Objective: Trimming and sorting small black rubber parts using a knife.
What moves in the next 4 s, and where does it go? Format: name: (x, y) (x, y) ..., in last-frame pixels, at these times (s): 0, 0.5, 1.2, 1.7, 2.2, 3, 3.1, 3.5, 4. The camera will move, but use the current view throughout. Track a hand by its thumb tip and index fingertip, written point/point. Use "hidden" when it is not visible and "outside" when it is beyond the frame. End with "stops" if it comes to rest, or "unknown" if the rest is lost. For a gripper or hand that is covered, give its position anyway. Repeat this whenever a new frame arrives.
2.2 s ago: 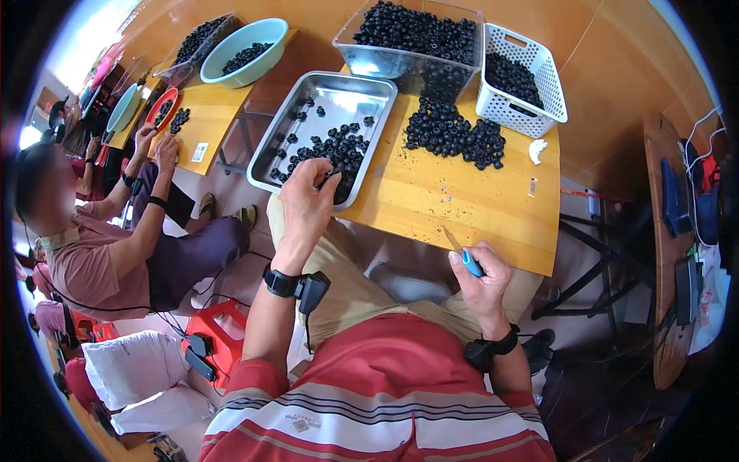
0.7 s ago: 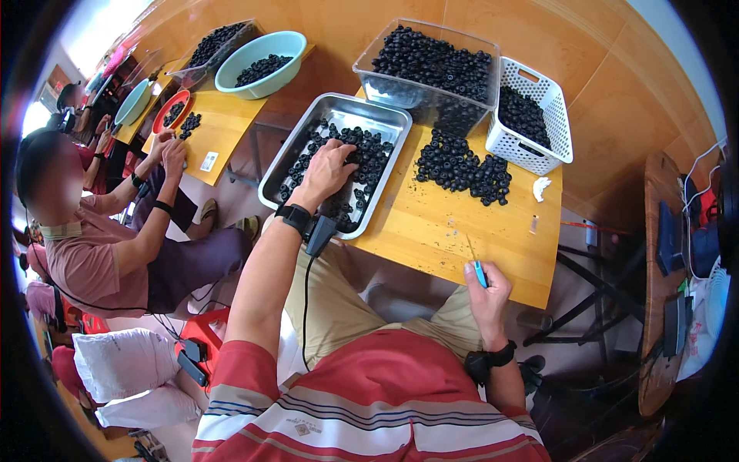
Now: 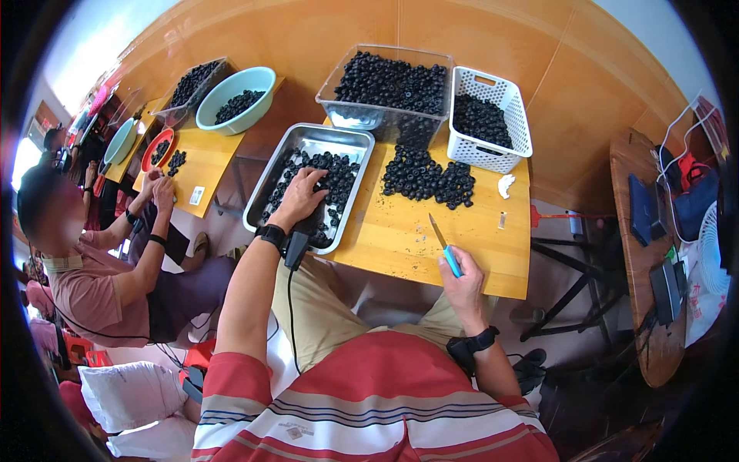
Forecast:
left hand: (325, 193)/(326, 172) (324, 194)/(325, 172) (328, 194)/(328, 173) (330, 194)/(330, 173) (332, 194)/(331, 174) (325, 194)/(323, 172) (318, 188)/(317, 167) (120, 228)/(186, 147) unknown

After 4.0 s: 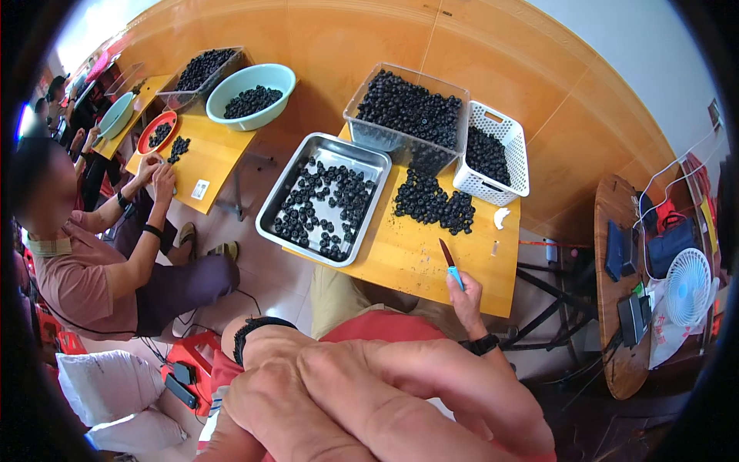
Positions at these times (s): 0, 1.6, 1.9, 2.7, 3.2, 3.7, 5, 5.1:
small black rubber part: hidden hidden hidden hidden (402, 230) (415, 236) (434, 267) (431, 261)
left hand: outside (379, 336)/(478, 297) (411, 215)/(410, 200) (396, 214)/(394, 204) (401, 235)/(401, 225) (411, 234)/(414, 227) (425, 265)/(431, 261) (422, 263)/(429, 258)
right hand: (450, 277)/(447, 281) (457, 273)/(454, 286) (458, 274)/(453, 283) (457, 274)/(451, 284) (458, 274)/(453, 284) (459, 270)/(452, 272) (464, 275)/(465, 263) (462, 278)/(462, 265)

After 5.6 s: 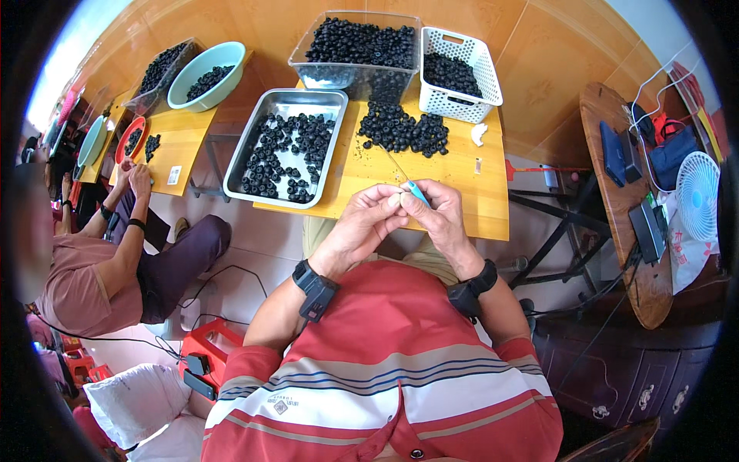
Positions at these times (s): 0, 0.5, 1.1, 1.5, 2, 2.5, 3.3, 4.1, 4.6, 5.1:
small knife with blue handle: (409, 182) (440, 186) (455, 202) (466, 215) (457, 210) (443, 200) (423, 204) (436, 196) (445, 201) (465, 212)
small black rubber part: (360, 181) (334, 183) hidden hidden hidden hidden hidden hidden hidden hidden
small black rubber part: (367, 144) (367, 144) (367, 144) (371, 154) (376, 166) (389, 172) (398, 181) (346, 184) hidden hidden
left hand: (392, 198)/(401, 194) (335, 187)/(335, 181) (364, 155)/(357, 147) (364, 147)/(360, 141) (374, 173)/(372, 161) (384, 172)/(383, 168) (387, 179)/(394, 178) (340, 187)/(342, 182) (343, 169)/(338, 162) (388, 157)/(387, 147)
right hand: (404, 197)/(400, 194) (435, 197)/(432, 206) (451, 215)/(448, 218) (459, 226)/(456, 225) (451, 222)/(449, 222) (439, 211)/(437, 211) (425, 212)/(427, 204) (440, 204)/(436, 202) (449, 209)/(444, 208) (468, 221)/(463, 221)

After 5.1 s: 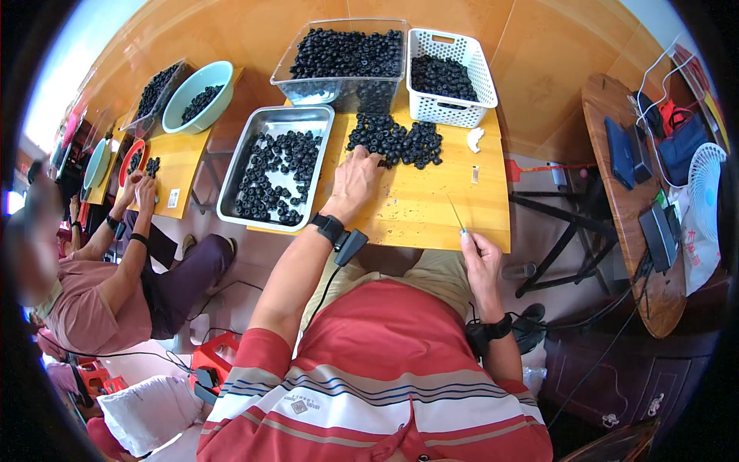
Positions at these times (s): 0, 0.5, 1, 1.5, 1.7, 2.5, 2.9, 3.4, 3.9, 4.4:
small knife with blue handle: (461, 225) (451, 222) (419, 222) (415, 228) (415, 231) (432, 216) (445, 222) (457, 229) (445, 225) (432, 223)
small black rubber part: hidden (379, 181) (384, 195) (386, 204) (383, 208) (281, 204) hidden hidden hidden hidden
left hand: (380, 170)/(378, 160) (380, 189)/(380, 179) (375, 200)/(381, 188) (375, 210)/(382, 199) (374, 212)/(381, 202) (283, 208)/(278, 201) (361, 184)/(358, 173) (374, 173)/(373, 165) (382, 197)/(379, 193) (376, 201)/(376, 196)
right hand: (464, 236)/(460, 235) (455, 232)/(451, 230) (423, 231)/(424, 225) (416, 239)/(421, 228) (416, 240)/(421, 229) (436, 226)/(435, 224) (449, 232)/(447, 230) (460, 240)/(458, 238) (449, 235)/(445, 232) (436, 232)/(433, 230)

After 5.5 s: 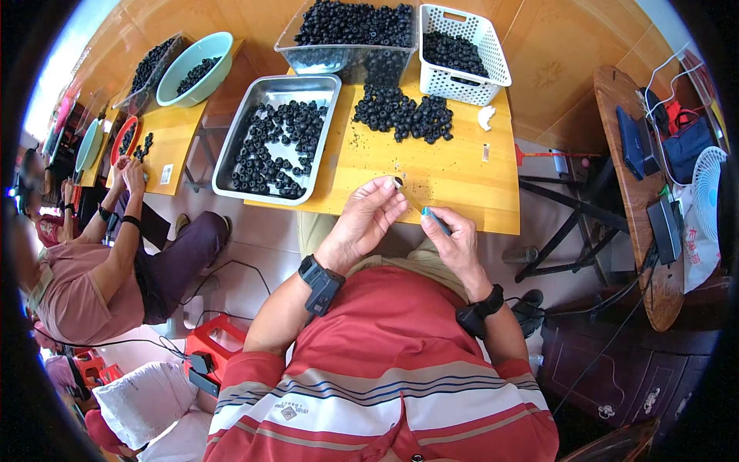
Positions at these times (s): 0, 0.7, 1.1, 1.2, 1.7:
small knife with blue handle: (423, 210) (445, 188) (425, 192) (429, 192) (451, 197)
small black rubber part: (397, 181) (396, 193) (387, 188) (370, 190) hidden
left hand: (386, 183)/(393, 182) (384, 191)/(393, 190) (375, 188)/(385, 186) (358, 189)/(365, 184) (333, 166)/(326, 156)
right hand: (425, 219)/(425, 214) (446, 203)/(445, 197) (427, 204)/(426, 197) (431, 204)/(430, 199) (453, 209)/(450, 206)

